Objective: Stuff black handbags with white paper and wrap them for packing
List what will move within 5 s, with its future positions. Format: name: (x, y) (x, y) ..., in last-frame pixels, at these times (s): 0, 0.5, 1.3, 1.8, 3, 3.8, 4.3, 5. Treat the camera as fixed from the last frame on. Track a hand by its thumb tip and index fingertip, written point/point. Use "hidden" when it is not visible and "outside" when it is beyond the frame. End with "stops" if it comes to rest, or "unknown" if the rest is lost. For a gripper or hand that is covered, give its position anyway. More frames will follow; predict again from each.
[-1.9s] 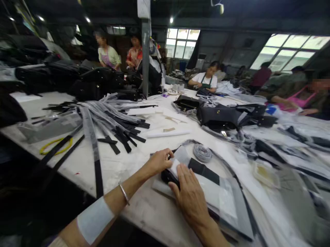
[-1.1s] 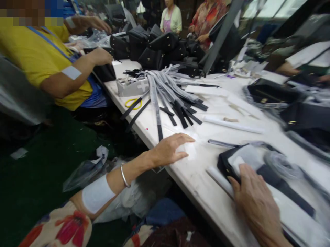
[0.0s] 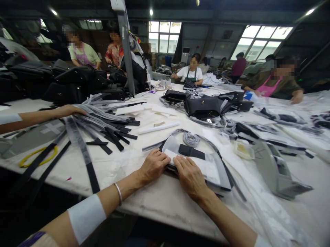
black handbag wrapped in white paper: (195, 165) (197, 175) (196, 177) (197, 168) hidden (173, 140) (182, 138) (188, 162)
left hand: (166, 165)/(169, 162) (169, 188)/(175, 185) (170, 181)/(177, 177) (169, 177)/(181, 170) unknown
right hand: (179, 169)/(173, 160) (188, 189)/(178, 179) (174, 188)/(175, 172) (179, 175)/(175, 169) (236, 163)/(233, 163) (204, 183)/(200, 166) (175, 170)/(174, 158) (186, 143)/(184, 145)

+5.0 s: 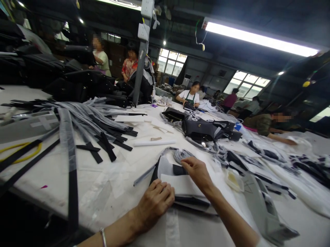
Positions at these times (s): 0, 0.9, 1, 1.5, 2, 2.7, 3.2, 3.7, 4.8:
black handbag wrapped in white paper: (183, 185) (182, 185) (183, 186) (183, 186) (190, 189) (190, 191) (191, 191) (191, 194) (190, 186)
left hand: (170, 196)/(175, 191) (171, 198)/(176, 193) (171, 199)/(176, 193) (171, 200)/(176, 194) (161, 197)/(173, 185) (169, 208)/(177, 203) (169, 208)/(176, 205) (168, 210)/(177, 206) (171, 185)/(169, 193)
right hand: (182, 164)/(180, 165) (171, 159)/(171, 156) (171, 158)/(171, 153) (173, 158)/(173, 159) (173, 193)/(167, 190) (179, 205)/(173, 197) outside (177, 209)/(176, 217) (175, 186)/(177, 190)

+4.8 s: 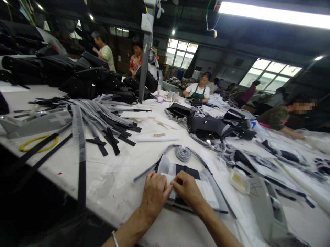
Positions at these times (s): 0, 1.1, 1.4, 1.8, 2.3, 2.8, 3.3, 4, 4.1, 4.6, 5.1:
piece of clear tape: hidden hidden hidden (315, 237) (247, 212) (166, 181) (162, 179) hidden hidden hidden hidden
left hand: (169, 181)/(166, 189) (168, 201)/(177, 193) (169, 200)/(177, 192) (169, 199)/(178, 192) (170, 200)/(178, 193) (167, 202)/(177, 194) (168, 202)/(176, 193) (169, 200)/(177, 193) (169, 202)/(177, 194) (163, 200)/(175, 195) (176, 173)/(178, 173)
right hand: (174, 182)/(175, 186) (303, 219)/(302, 221) (290, 220)/(289, 228) (313, 234)/(311, 239) (251, 214)/(250, 222) (173, 186)/(172, 185) (166, 183)/(169, 183) (176, 177)/(172, 172) (178, 178)/(174, 168) (173, 226)/(171, 192) (217, 211)/(201, 211)

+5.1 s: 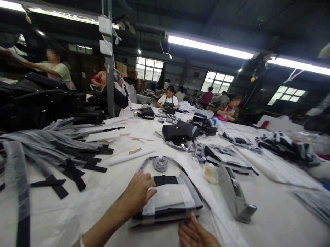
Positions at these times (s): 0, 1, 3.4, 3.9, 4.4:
black handbag wrapped in white paper: (166, 197) (174, 192) hidden hidden hidden
black handbag with gold clasp: (178, 132) (178, 132) (176, 131) (181, 124) (180, 180)
left hand: (153, 188)/(155, 187) (161, 149)/(159, 149) unknown
right hand: (193, 211)/(183, 218) (200, 200)/(194, 199) (188, 149)/(185, 149) (183, 106)/(187, 110) unknown

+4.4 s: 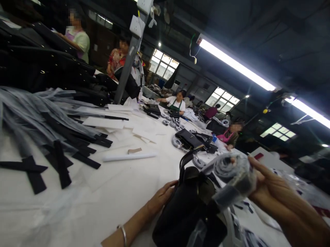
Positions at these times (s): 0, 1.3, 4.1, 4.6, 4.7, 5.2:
black handbag with gold clasp: (188, 209) outside outside outside outside outside
white wrapping sheet: hidden hidden hidden (174, 221) (170, 218) (167, 212)
left hand: (172, 187)/(177, 183) (149, 208)/(143, 184) unknown

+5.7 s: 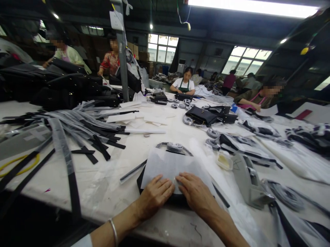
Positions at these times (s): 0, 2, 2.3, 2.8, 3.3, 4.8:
white wrapping sheet: (175, 172) (172, 174) (175, 177) (176, 179) (176, 179) (175, 186)
left hand: (170, 192)/(176, 188) (173, 177)/(179, 169) (172, 171)/(170, 165) (169, 164)/(169, 161) (167, 165)/(166, 150) (170, 182)/(177, 185)

